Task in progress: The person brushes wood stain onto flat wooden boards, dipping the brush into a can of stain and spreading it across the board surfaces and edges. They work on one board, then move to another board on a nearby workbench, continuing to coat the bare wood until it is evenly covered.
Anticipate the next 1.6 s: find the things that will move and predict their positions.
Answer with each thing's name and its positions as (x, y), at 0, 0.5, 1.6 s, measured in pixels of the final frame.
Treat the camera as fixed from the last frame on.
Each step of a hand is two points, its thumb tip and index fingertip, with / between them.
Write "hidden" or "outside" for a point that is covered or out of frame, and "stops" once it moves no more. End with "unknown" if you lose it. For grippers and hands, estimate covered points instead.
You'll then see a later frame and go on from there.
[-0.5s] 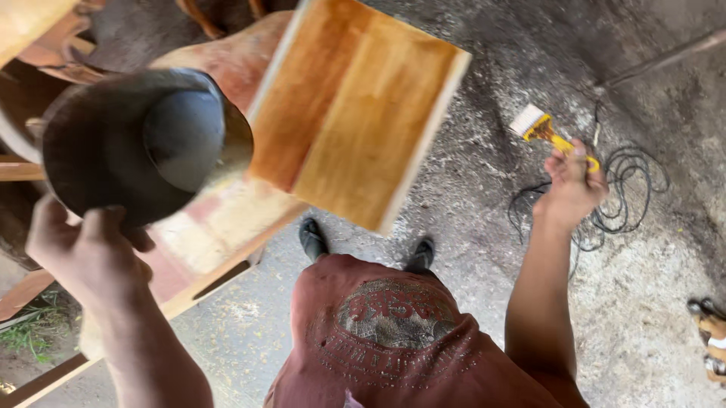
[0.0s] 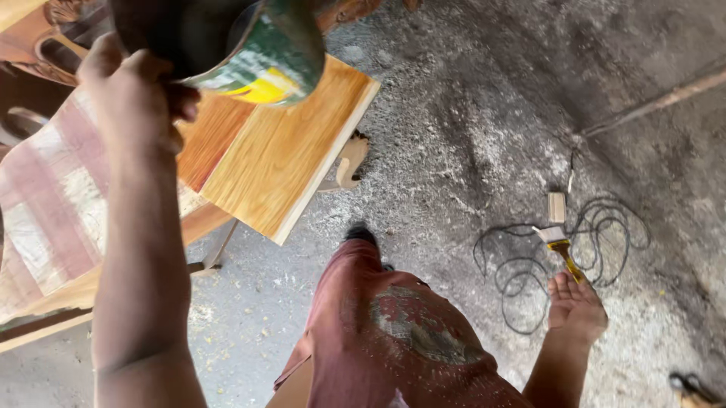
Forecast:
green and yellow stain can: (233, 48) outside outside
yellow-handled paintbrush: (561, 249) (582, 127) outside
left hand: (155, 55)/(150, 54) outside outside
right hand: (588, 282)/(576, 272) (623, 151)/(607, 146) outside

